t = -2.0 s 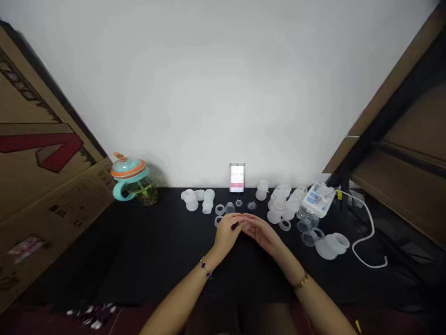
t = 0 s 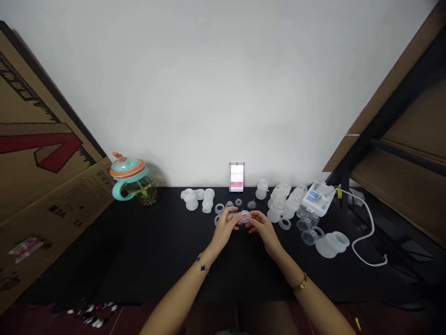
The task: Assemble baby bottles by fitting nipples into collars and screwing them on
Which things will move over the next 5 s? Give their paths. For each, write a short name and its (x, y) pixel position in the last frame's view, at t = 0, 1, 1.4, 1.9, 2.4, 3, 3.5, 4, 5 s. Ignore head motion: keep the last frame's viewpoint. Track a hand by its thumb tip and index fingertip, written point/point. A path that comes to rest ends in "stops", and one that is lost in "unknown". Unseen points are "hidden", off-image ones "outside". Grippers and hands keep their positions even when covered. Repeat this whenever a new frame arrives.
left hand: (240, 213)/(238, 210) (245, 220)/(246, 216) (244, 221)/(246, 216) (243, 220)/(245, 217) (242, 220)/(245, 219) (243, 220)/(244, 220) (242, 221)/(242, 220) (243, 221)/(242, 221) (243, 221)/(241, 224)
right hand: (247, 217)/(248, 216) (244, 221)/(242, 218) (244, 221)/(242, 218) (245, 220)/(241, 218) (245, 220)/(242, 219) (245, 219)/(242, 221) (246, 220)/(243, 221) (245, 220)/(244, 222) (245, 220)/(246, 226)

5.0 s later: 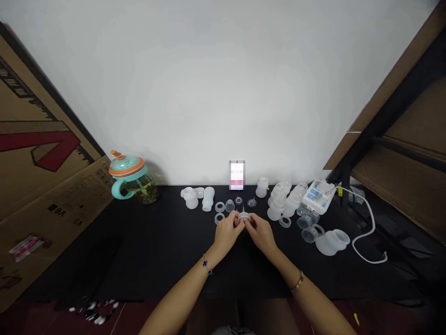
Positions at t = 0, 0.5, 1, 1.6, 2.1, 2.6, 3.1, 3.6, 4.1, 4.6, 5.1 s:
right hand: (245, 219)/(246, 224) (245, 219)/(248, 227) (245, 219)/(248, 227) (246, 220)/(244, 215) (245, 216)/(243, 218) (245, 218)/(242, 219) (245, 219)/(245, 223) (245, 219)/(248, 225) (245, 220)/(246, 225) stops

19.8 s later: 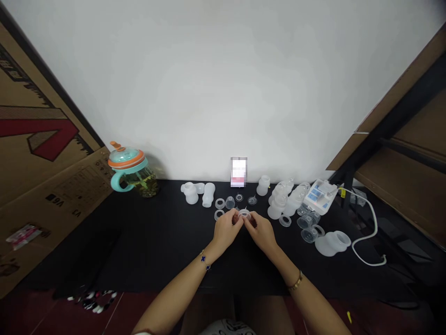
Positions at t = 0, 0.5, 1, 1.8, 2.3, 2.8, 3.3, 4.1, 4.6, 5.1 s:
right hand: (245, 217)/(247, 223) (244, 217)/(248, 224) (244, 217)/(247, 223) (247, 216)/(245, 216) (245, 217)/(246, 222) (245, 217)/(247, 223) (245, 217)/(247, 223) (244, 217)/(247, 224) (245, 217)/(244, 214) (246, 217)/(244, 219)

